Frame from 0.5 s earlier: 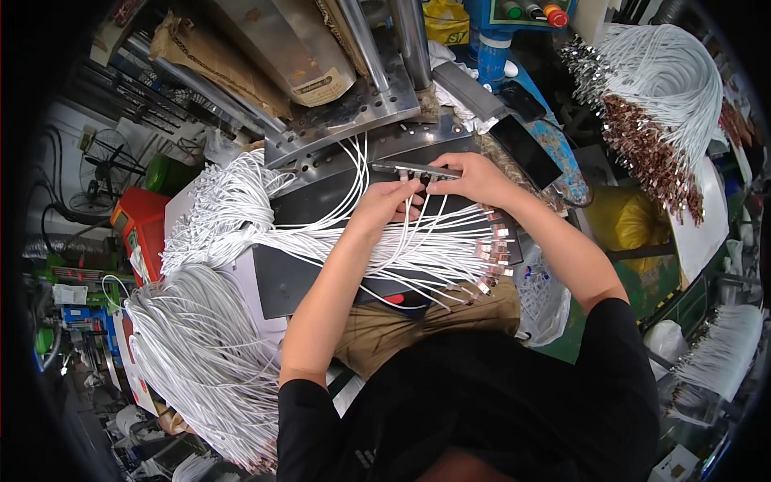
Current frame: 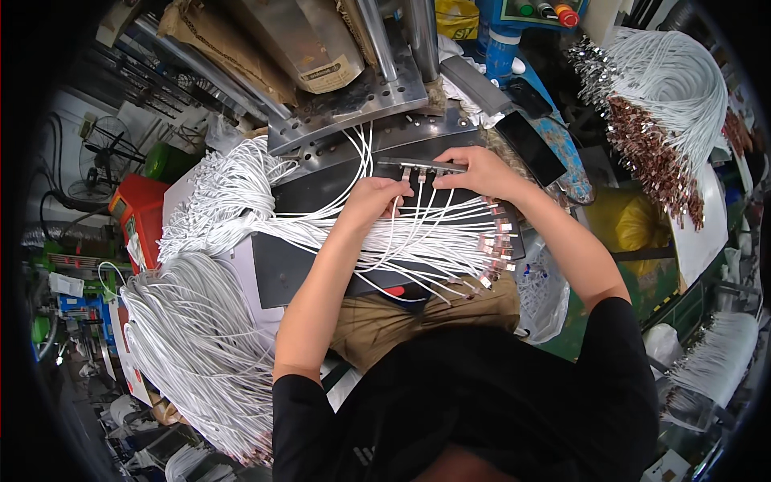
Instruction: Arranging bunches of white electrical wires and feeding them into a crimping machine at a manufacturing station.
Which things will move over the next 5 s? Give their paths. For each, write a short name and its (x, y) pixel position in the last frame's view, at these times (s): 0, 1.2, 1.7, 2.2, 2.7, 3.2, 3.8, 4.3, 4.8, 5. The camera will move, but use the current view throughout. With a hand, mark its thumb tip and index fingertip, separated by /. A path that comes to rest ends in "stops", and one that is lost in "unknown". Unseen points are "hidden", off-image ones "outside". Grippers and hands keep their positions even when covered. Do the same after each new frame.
metal connector fixture bar: (422, 164) (412, 185) (412, 185) (412, 185) (412, 185) (412, 185) (412, 185) (415, 186) (370, 148) hidden
four white cables with copper-colored plugs: (417, 210) (422, 230) (422, 230) (422, 230) (422, 230) (422, 230) (422, 230) (422, 230) (380, 189) (359, 145)
small bunch of white molded cables: (361, 159) (360, 152) (264, 164) hidden hidden hidden hidden hidden hidden hidden
metal connector fixture bar: hidden hidden (336, 112) (322, 157) stops
left hand: (406, 182)/(409, 196) (378, 168)/(377, 174) (236, 204)/(229, 203) (283, 178)/(278, 175) (281, 180)/(280, 180) (277, 182)/(278, 180) outside outside (413, 223)/(402, 227) (389, 166)/(377, 178)
right hand: (440, 186)/(438, 172) (378, 64)/(379, 62) (377, 99)/(379, 89) (364, 93)/(358, 96) (349, 67)/(342, 66) (351, 73)/(341, 75) (469, 119)/(464, 104) (464, 176)/(451, 161) (408, 135)/(408, 129) (378, 73)/(381, 67)

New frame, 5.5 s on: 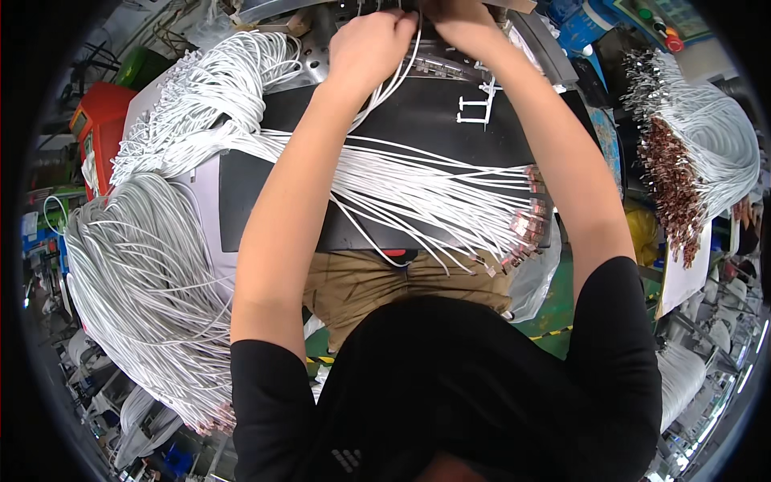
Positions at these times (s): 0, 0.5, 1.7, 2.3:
left hand: (402, 37)/(392, 39) (375, 27)/outside (300, 249)/(309, 266) (307, 254)/(324, 265)
right hand: (423, 6)/outside (408, 23)/(419, 10) (492, 268)/(499, 247) (501, 261)/(496, 243)

